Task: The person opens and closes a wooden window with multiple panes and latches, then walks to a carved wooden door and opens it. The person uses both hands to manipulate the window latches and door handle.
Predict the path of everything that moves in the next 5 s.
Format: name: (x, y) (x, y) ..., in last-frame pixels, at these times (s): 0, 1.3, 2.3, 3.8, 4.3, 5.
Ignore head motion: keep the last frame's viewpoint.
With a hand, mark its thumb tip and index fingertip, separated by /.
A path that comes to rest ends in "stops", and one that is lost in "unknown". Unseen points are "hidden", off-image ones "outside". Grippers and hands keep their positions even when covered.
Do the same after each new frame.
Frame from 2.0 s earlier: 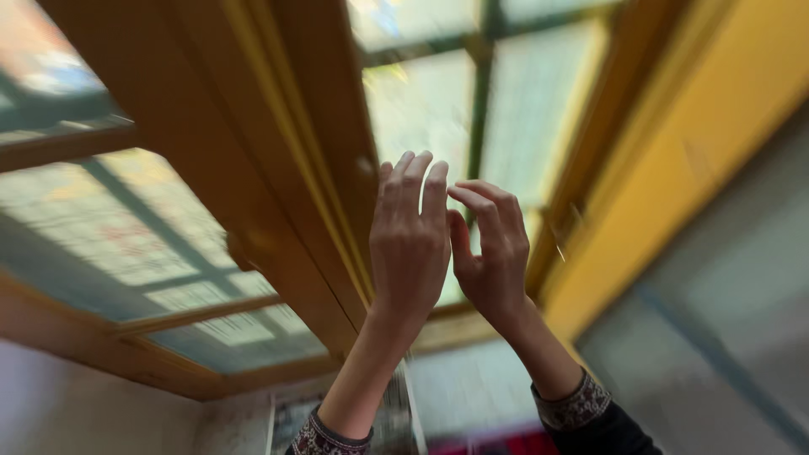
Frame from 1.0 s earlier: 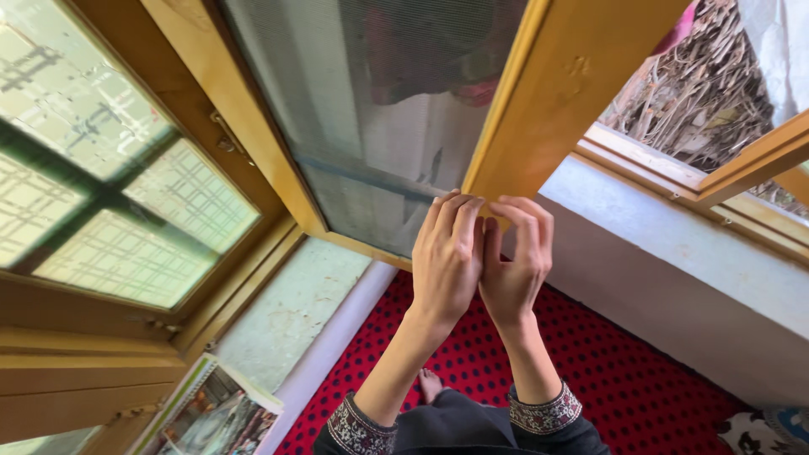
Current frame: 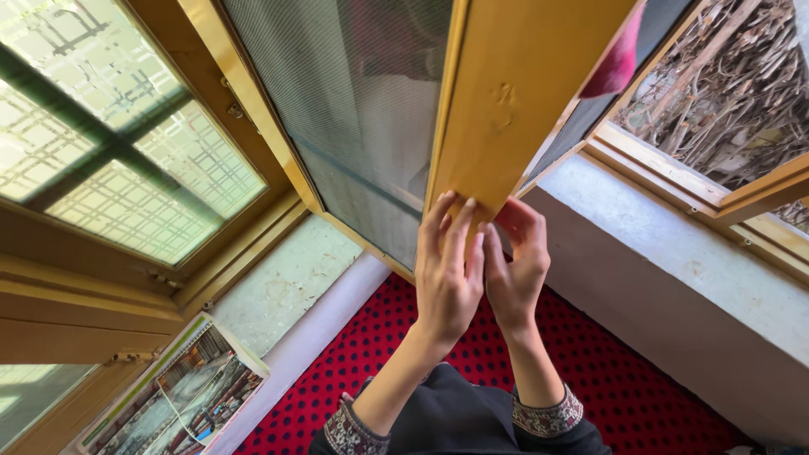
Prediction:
wooden-framed mesh screen window panel: (367, 114) (158, 172) outside outside outside outside
left hand: (479, 234)/(470, 199) (155, 403)/(130, 386) outside outside outside unknown
right hand: (487, 226)/(505, 200) (198, 389)/(191, 376) outside outside outside unknown

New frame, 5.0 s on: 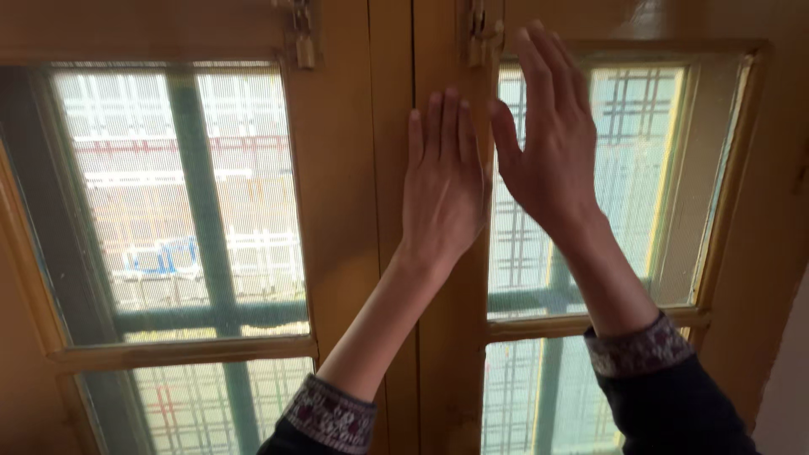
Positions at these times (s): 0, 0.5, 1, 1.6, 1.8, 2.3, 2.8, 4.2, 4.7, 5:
wooden-framed mesh screen window panel: (607, 297) (588, 297) (581, 296) (585, 298) (577, 304) (569, 417) outside stops
left hand: (467, 148)/(459, 101) (507, 127)/(462, 43) (505, 129)/(460, 41) (501, 136)/(458, 48) (483, 152)/(463, 91) outside/(458, 411) outside outside outside outside
right hand: (500, 102)/(527, 42) (492, 42)/(506, 13) (496, 18)/(504, 16) (494, 25)/(501, 16) (490, 80)/(492, 59) (507, 450)/(494, 428) outside outside outside outside

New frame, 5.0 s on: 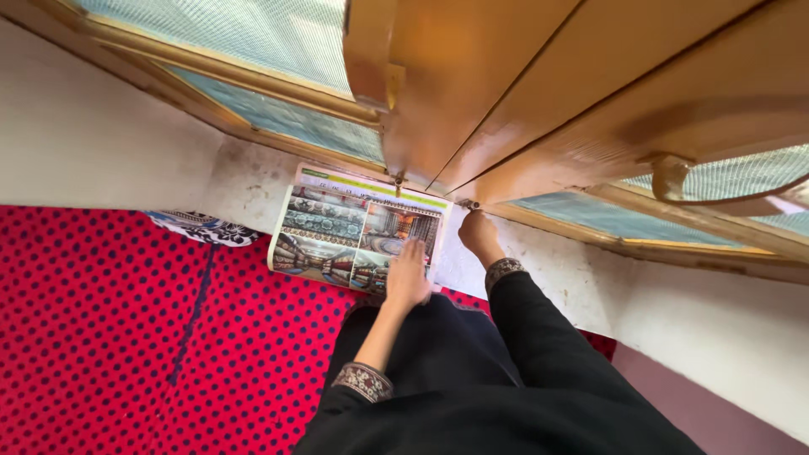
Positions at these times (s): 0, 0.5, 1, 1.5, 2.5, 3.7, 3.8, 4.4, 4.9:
spiral-bound picture calendar: (360, 233) (363, 237) (361, 242) (361, 255) hidden hidden hidden hidden hidden
left hand: (425, 274)/(419, 239) (363, 276)/(361, 250) (346, 234)/(342, 210) (351, 250)/(359, 241) unknown
right hand: (469, 220)/(475, 218) (390, 231)/(399, 202) (385, 234)/(384, 229) (369, 261)/(371, 244) unknown

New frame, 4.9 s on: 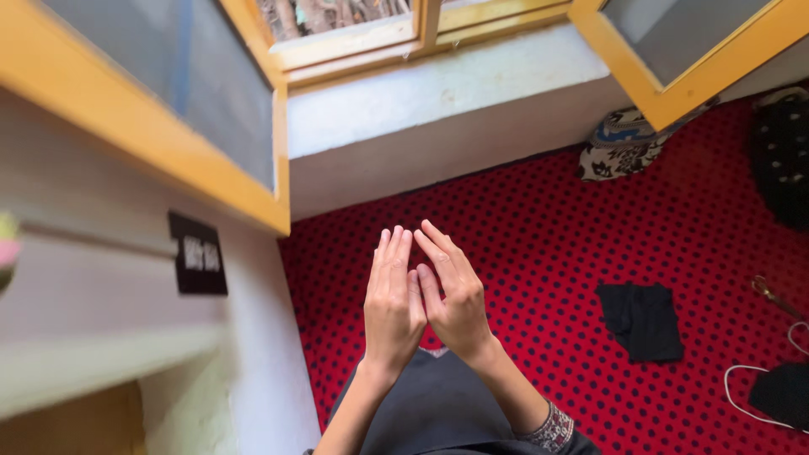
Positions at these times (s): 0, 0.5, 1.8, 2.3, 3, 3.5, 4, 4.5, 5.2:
left hand: (410, 272)/(404, 233) (400, 107)/(392, 73) outside outside outside outside outside outside outside
right hand: (424, 266)/(422, 232) (411, 89)/(407, 61) outside outside outside outside outside outside outside

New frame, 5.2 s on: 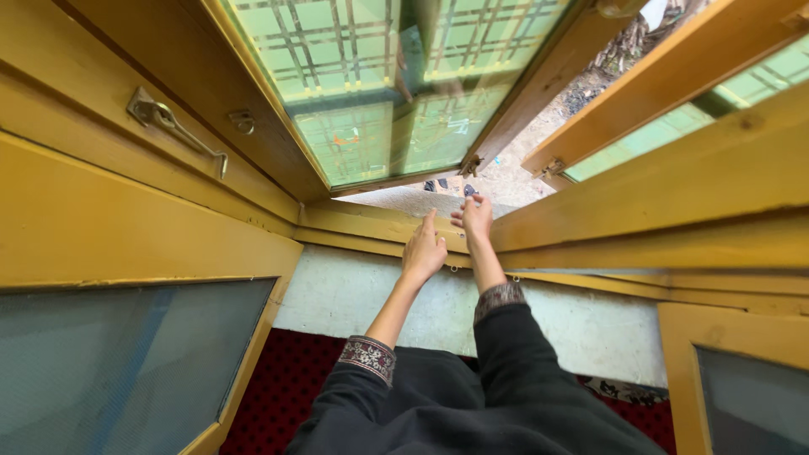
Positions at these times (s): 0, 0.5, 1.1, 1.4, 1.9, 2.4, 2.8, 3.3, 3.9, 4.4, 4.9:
wooden-framed patterned glass window panel: (404, 70) (395, 64) (404, 82) (404, 89) (393, 97) (398, 105) (396, 107) (403, 115) stops
left hand: (441, 239)/(432, 209) (420, 230)/(411, 204) (438, 238)/(434, 218) (459, 233)/(463, 219) (464, 242)/(468, 234) (452, 252)/(458, 245) (442, 256)/(448, 250) (435, 268)/(443, 260) (465, 274)/(473, 240) stops
right hand: (468, 196)/(472, 194) (471, 161)/(473, 169) (465, 193)/(463, 197) (460, 210)/(457, 219) (452, 225)/(455, 231) (460, 223)/(457, 233) (460, 222)/(454, 234) (461, 222)/(459, 236) (466, 237)/(456, 252) stops

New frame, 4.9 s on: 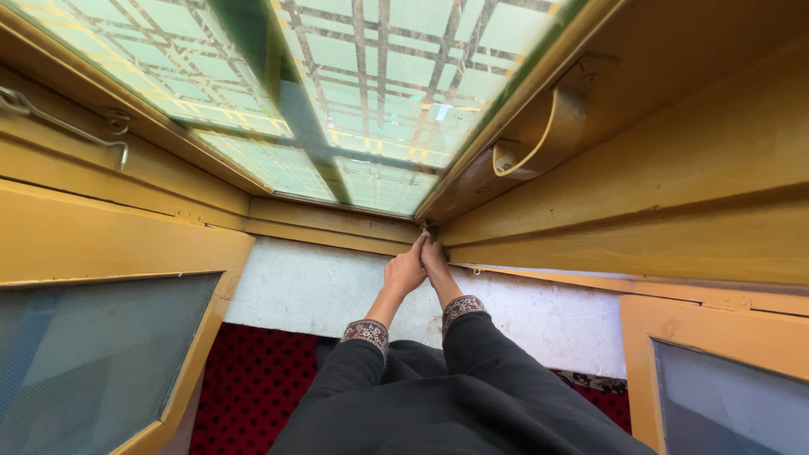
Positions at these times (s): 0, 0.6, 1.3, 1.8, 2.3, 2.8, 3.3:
wooden-framed patterned glass window panel: (293, 101) (293, 101) (293, 101) (293, 101) (293, 101) outside outside
left hand: (422, 267)/(424, 231) (425, 261)/(422, 230) (423, 264)/(420, 231) (426, 243)/(423, 237) (523, 185)/(519, 143) (522, 179)/(526, 151) (528, 190)/(529, 161)
right hand: (424, 226)/(419, 247) (422, 227)/(414, 248) (422, 230)/(415, 250) (427, 226)/(412, 230) (526, 241)/(544, 212) (540, 218)/(568, 164) (533, 234)/(558, 173)

